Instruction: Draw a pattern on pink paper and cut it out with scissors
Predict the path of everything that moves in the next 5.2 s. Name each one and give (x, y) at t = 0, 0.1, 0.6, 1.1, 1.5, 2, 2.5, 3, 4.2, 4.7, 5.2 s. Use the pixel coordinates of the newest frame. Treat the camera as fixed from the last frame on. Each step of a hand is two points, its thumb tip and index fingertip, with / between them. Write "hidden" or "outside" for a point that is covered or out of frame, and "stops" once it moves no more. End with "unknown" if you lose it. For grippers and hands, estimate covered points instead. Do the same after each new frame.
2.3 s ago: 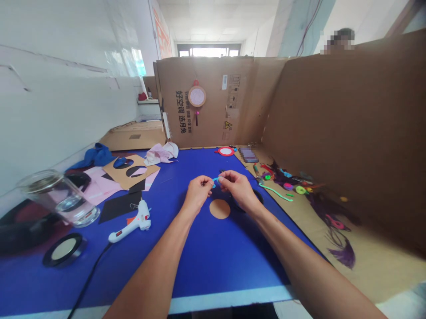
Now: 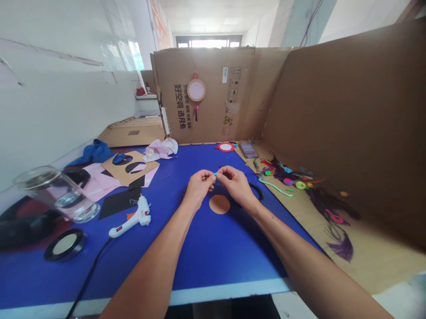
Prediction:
blue pipe cleaner: (215, 175) (216, 176) (215, 177) (212, 189) (212, 192) (217, 178) (215, 182) (216, 182) (213, 185) (213, 185) (216, 186)
left hand: (217, 177)/(214, 178) (217, 178)/(215, 180) (214, 175)/(211, 178) (206, 189)/(209, 180) (198, 189)/(206, 184) (218, 179)/(216, 180) (214, 181)/(212, 183) (212, 180)/(211, 182) (213, 179)/(210, 180) (215, 181)/(210, 183) (214, 185)/(210, 186)
right hand: (217, 174)/(218, 177) (217, 174)/(218, 177) (216, 175)/(218, 178) (217, 188)/(216, 190) (217, 192)/(215, 194) (217, 177)/(219, 178) (214, 178)/(217, 180) stops

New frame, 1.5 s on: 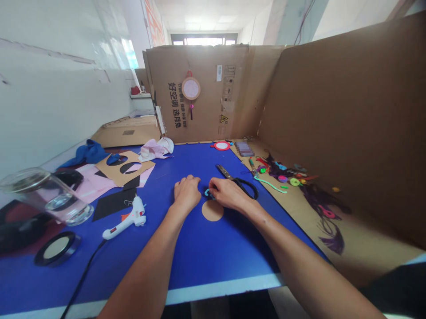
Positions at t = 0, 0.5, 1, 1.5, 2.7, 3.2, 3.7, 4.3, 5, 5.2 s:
blue pipe cleaner: (207, 191) (212, 177) (210, 180) (211, 181) (208, 184) (208, 184) (211, 185) (219, 172) hidden hidden
pink paper sheets with drawn pattern: hidden hidden (270, 195) (270, 195) (270, 195) (270, 195) (270, 195) (270, 195) (261, 194) (258, 193)
left hand: (194, 188)/(202, 184) (213, 178)/(212, 179) (209, 180)/(207, 182) (208, 179)/(207, 181) (209, 178)/(205, 179) (210, 180)/(206, 182) (209, 184)/(205, 185) (215, 178)/(209, 179) (221, 185)/(219, 184) (220, 186)/(219, 184)
right hand: (213, 190)/(211, 192) (212, 176)/(215, 177) (210, 177)/(212, 179) (210, 177)/(212, 179) (208, 178)/(210, 182) (208, 178)/(210, 180) (209, 178)/(210, 180) (220, 165)/(221, 169) (268, 181)/(266, 177) (262, 186)/(264, 177)

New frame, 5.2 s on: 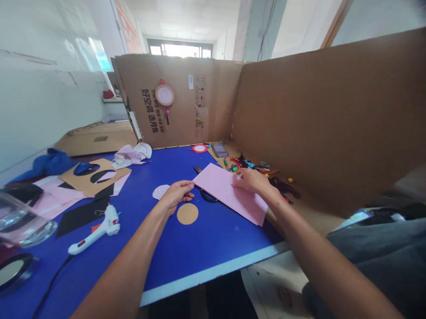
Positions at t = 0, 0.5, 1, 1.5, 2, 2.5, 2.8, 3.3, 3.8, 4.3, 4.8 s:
pink paper sheets with drawn pattern: (230, 191) (229, 194) (201, 176) (189, 180) (188, 179) (188, 177) (188, 177) (188, 176) (187, 174) stops
left hand: (196, 187)/(195, 186) (194, 185)/(192, 183) (170, 164)/(176, 169) (179, 172)/(178, 169) (179, 173)/(179, 169) (181, 174)/(182, 170) (181, 174)/(183, 170) (181, 175)/(183, 171) (178, 170)/(184, 171) stops
right hand: (234, 184)/(236, 176) (232, 182)/(235, 183) (207, 169)/(212, 168) (197, 172)/(200, 174) (196, 172)/(198, 175) (198, 171)/(198, 173) (198, 170)/(199, 173) (197, 170)/(198, 173) (198, 170)/(198, 172) (200, 167)/(201, 174) (200, 168)/(201, 174)

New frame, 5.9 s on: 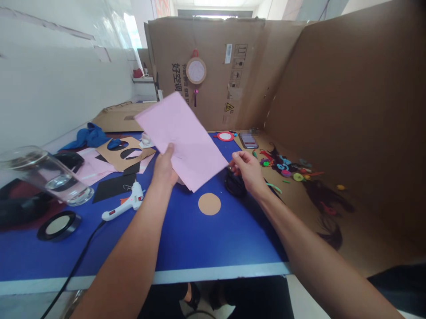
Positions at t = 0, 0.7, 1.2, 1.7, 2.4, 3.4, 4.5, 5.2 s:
pink paper sheets with drawn pattern: (182, 140) (154, 134) (161, 137) (163, 139) (171, 140) (193, 141) (190, 145) (192, 146)
left hand: (175, 142)/(174, 136) (142, 137)/(148, 130) (147, 139)/(154, 133) (149, 141)/(152, 133) (157, 143)/(162, 136) (188, 144)/(189, 139) (182, 145)/(183, 139) (182, 145)/(185, 141)
right hand: (232, 153)/(234, 160) (196, 187)/(189, 179) (192, 192)/(187, 184) (197, 188)/(193, 180) (199, 186)/(195, 180) (215, 175)/(204, 159) (233, 156)/(229, 149) (225, 158)/(221, 163)

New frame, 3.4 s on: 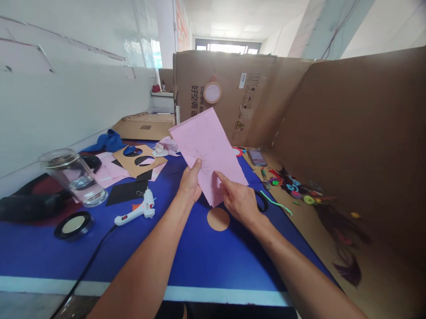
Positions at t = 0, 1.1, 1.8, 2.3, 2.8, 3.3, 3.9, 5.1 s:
left hand: (204, 157)/(204, 152) (197, 157)/(198, 152) (197, 157)/(200, 154) (195, 156)/(199, 153) (195, 156)/(200, 154) (197, 156)/(200, 152) stops
right hand: (225, 188)/(216, 172) (245, 172)/(241, 165) (237, 174)/(232, 177) (236, 174)/(233, 179) stops

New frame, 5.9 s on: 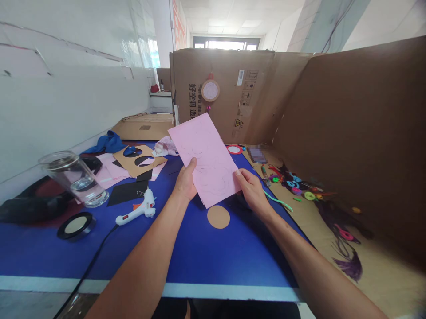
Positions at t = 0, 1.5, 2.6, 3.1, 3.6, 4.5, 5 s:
pink paper sheets with drawn pattern: (205, 159) (197, 160) (204, 168) (202, 165) (204, 166) (169, 147) (192, 156)
left hand: (197, 156)/(199, 151) (184, 151)/(191, 148) (190, 154)/(195, 150) (189, 154)/(195, 150) (191, 155)/(197, 150) (146, 148)/(151, 137) (170, 150)/(176, 142)
right hand: (235, 169)/(234, 179) (226, 179)/(225, 169) (225, 178)/(226, 182) (225, 178)/(226, 182) (229, 174)/(228, 182) (223, 189)/(223, 189) (237, 168)/(231, 175)

